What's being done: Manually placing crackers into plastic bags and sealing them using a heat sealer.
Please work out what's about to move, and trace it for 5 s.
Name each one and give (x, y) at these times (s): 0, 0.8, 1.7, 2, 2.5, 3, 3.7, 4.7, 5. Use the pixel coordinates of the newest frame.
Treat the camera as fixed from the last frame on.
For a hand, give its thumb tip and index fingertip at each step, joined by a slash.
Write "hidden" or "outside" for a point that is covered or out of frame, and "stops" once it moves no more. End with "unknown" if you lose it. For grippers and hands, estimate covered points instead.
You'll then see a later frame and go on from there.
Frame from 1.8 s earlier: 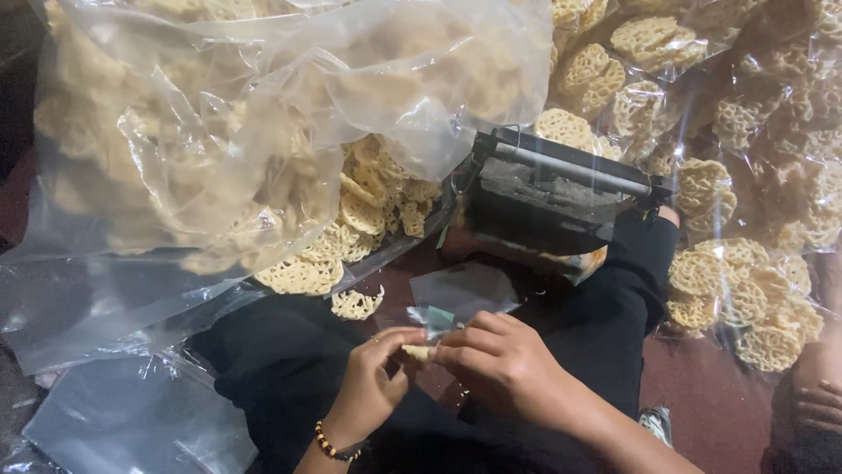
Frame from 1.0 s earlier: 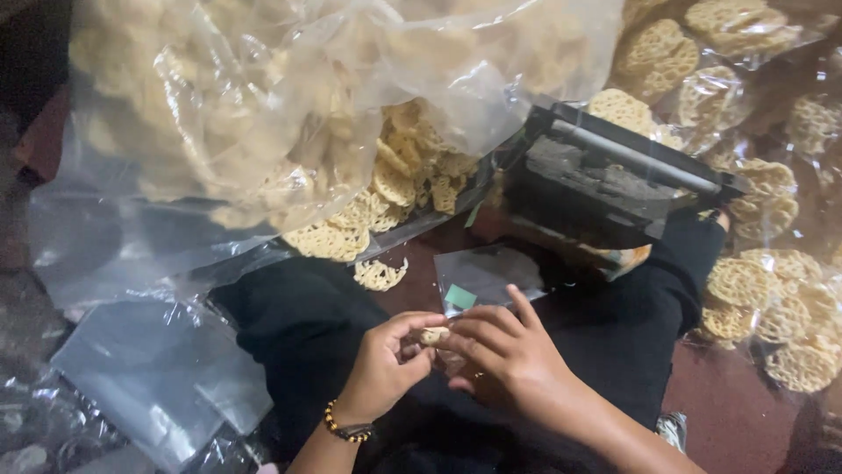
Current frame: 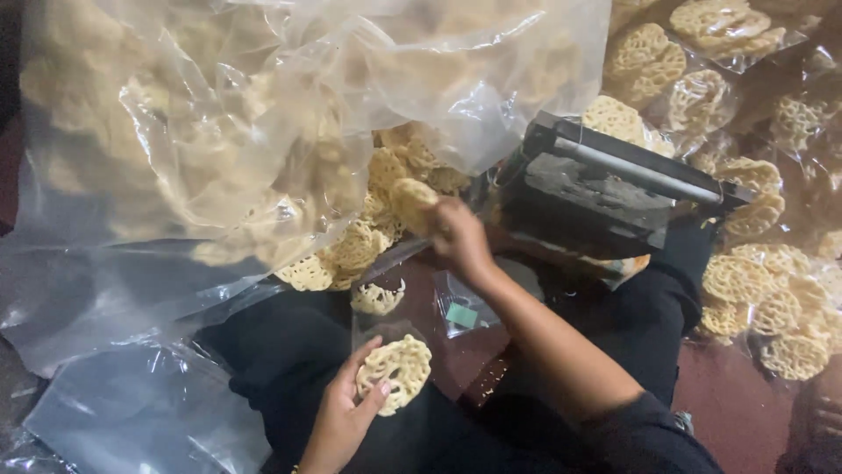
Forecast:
small clear plastic bag: (392, 361) (496, 393) (533, 417) (528, 416) (465, 440) (397, 436) (495, 393) (554, 463) outside
round lattice cracker: (393, 373) (481, 404) (505, 408) (487, 412) (465, 470) outside (476, 432) outside hidden
round lattice cracker: (416, 207) (592, 288) (621, 453) (571, 396) (468, 403) (395, 421) (492, 381) hidden hidden
broken lattice cracker: (378, 298) (378, 298) (378, 298) (378, 298) (378, 298) (427, 298) (552, 300) (536, 391) (550, 431)
left hand: (384, 393)/(380, 343) (461, 419)/(476, 359) (469, 445)/(500, 394) (481, 440)/(498, 374) (460, 447)/(466, 400) (387, 443)/(383, 386) (491, 403)/(480, 332) (529, 410)/(533, 370) (537, 421)/(547, 382)
right hand: (437, 229)/(426, 210) (633, 305)/(647, 266) (700, 466)/(708, 460) (601, 407)/(601, 381) (496, 416)/(482, 391) (381, 323)/(368, 292) (565, 299)/(573, 270) (572, 413)/(572, 406) (583, 430)/(588, 428)

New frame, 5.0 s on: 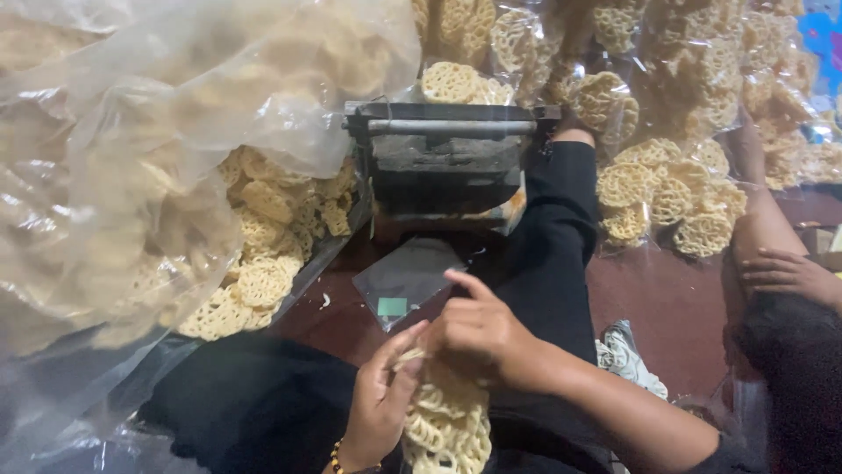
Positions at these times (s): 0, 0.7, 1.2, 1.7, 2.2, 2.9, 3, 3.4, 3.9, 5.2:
small clear plastic bag: (445, 415) (430, 313) (463, 263) (460, 192) (461, 190) (468, 273) (468, 284) (452, 310) (474, 385) hidden
left hand: (416, 366)/(422, 328) (385, 315)/(394, 307) (421, 260)/(428, 240) (425, 141)/(427, 145) (418, 137)/(417, 140) (440, 263)/(441, 253) (428, 277)/(428, 266) (393, 323)/(373, 269) (444, 434)/(437, 400) (307, 395)/(298, 380)
right hand: (435, 355)/(438, 351) (479, 285)/(476, 287) (512, 267)/(510, 259) (505, 141)/(504, 143) (504, 129)/(502, 135) (476, 247)/(474, 244) (494, 263)/(492, 259) (493, 361)/(484, 282) (475, 415)/(457, 367) (293, 215)/(298, 196)

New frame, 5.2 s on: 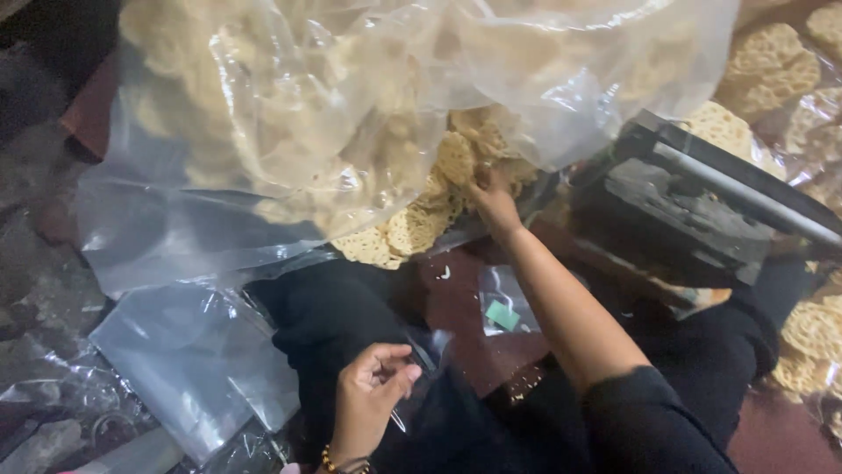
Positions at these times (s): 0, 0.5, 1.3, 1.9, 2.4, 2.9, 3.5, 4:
small clear plastic bag: (416, 371) (410, 333) (483, 379) (508, 392) (458, 392) (496, 410) (520, 385) (550, 409)
round lattice cracker: hidden (494, 209) (473, 355) (509, 395) (461, 405) (488, 423) (482, 384) (507, 385)
round lattice cracker: hidden hidden (538, 271) (538, 271) (551, 295) (563, 321) (699, 347) (622, 468)
left hand: (415, 375)/(410, 354) (395, 357)/(387, 330) (461, 369)/(471, 335) (496, 411)/(496, 341) (455, 421)/(456, 365) (489, 411)/(495, 368) (461, 399)/(473, 354) (490, 406)/(503, 362)
right hand: (467, 188)/(476, 170) (523, 216)/(513, 189) (507, 377)/(499, 356) (508, 365)/(508, 369) (492, 241)/(486, 214) (578, 284)/(578, 250) (712, 335)/(740, 302) (644, 460)/(650, 459)

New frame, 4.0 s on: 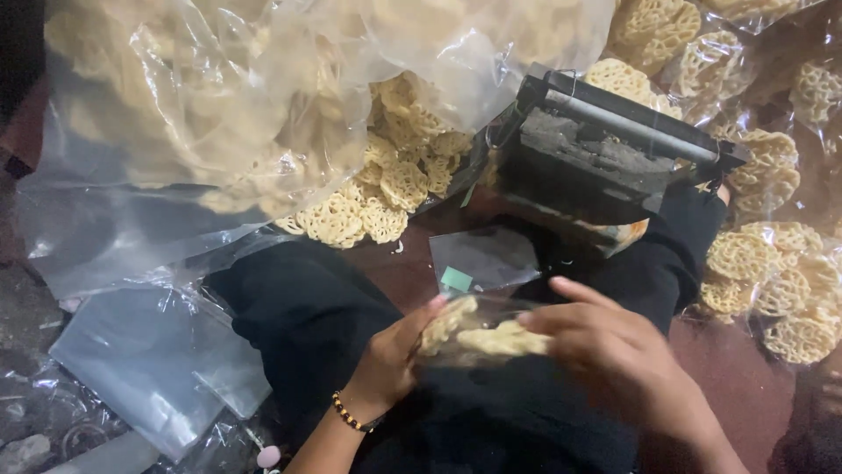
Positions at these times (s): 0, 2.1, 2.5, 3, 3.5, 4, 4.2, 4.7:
small clear plastic bag: (479, 333) (373, 328) (405, 301) (461, 348) (474, 373) (485, 388) (499, 343) (540, 325)
round lattice cracker: (507, 341) (365, 330) (391, 303) (458, 352) (475, 386) (489, 403) hidden hidden
broken lattice cracker: hidden (438, 202) (440, 235) (475, 300) (475, 334) (501, 354) hidden hidden
left hand: (434, 348)/(439, 303) (365, 346)/(361, 306) (399, 328)/(389, 275) (454, 363)/(461, 308) (473, 356)/(483, 339) (484, 333)/(501, 304) (479, 326)/(488, 281) (514, 291)/(525, 282)
right hand: (553, 355)/(556, 352) (445, 205)/(447, 195) (453, 246)/(453, 219) (498, 309)/(492, 294) (501, 354)/(486, 326) (524, 341)/(523, 339) (559, 313)/(544, 285) (593, 312)/(574, 299)

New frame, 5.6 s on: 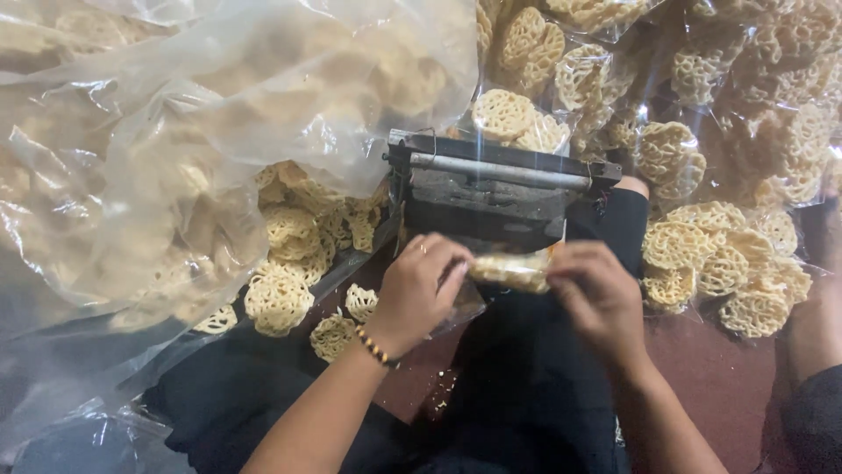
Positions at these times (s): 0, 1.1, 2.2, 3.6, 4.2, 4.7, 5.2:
small clear plastic bag: (509, 271) (488, 248) (393, 442) hidden hidden hidden hidden
small clear plastic bag: hidden hidden hidden (400, 388) (358, 438) (308, 450) (295, 434)
small lattice cracker: (334, 337) (334, 337) (334, 337) (334, 337) (334, 337) (334, 337) (340, 301)
left hand: (462, 262)/(471, 262) (452, 185)/(453, 185) outside/(362, 448) (389, 422)/(366, 372) (339, 425)/(338, 409) (280, 464)/(270, 426) (256, 455)/(255, 450)
right hand: (553, 274)/(546, 270) (551, 195)/(546, 197) (429, 465)/(418, 429) (427, 371)/(414, 364) (374, 409)/(377, 380) (351, 334)/(348, 309) (335, 296)/(335, 285)

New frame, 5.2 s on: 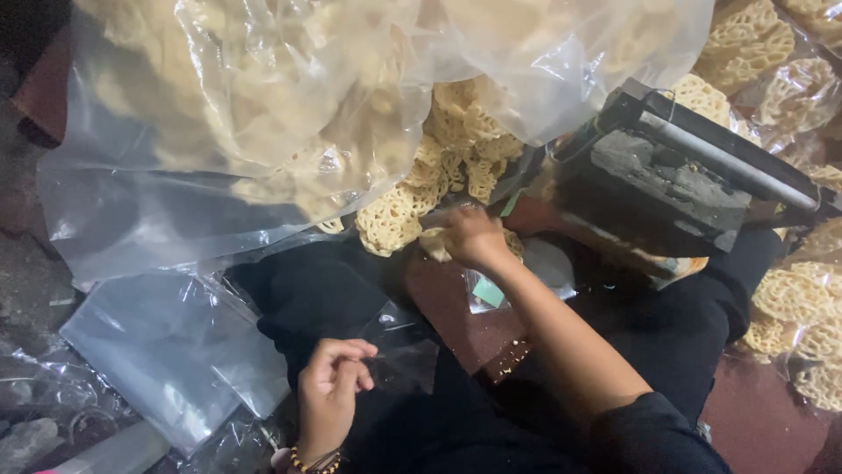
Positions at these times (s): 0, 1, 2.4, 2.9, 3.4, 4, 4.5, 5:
small clear plastic bag: (399, 355) (430, 346) (421, 344) (485, 352) (550, 380) (611, 394) (612, 379) (560, 344)
small lattice cracker: (437, 244) (455, 254) stops
round lattice cracker: (388, 220) (421, 215) (621, 129) outside (605, 373) (655, 391) (656, 382) (595, 314)
left hand: (356, 360)/(358, 356) (398, 349)/(412, 345) (390, 325)/(403, 318) (468, 331)/(484, 321) (506, 361)/(523, 323) (582, 367)/(562, 367) (590, 378)/(596, 360) (545, 350)/(551, 330)
right hand: (442, 237)/(442, 226) (428, 217)/(439, 191) (669, 166)/(661, 137) outside (622, 409)/(612, 380) (677, 411)/(670, 363) (663, 369)/(634, 338) (614, 308)/(621, 278)

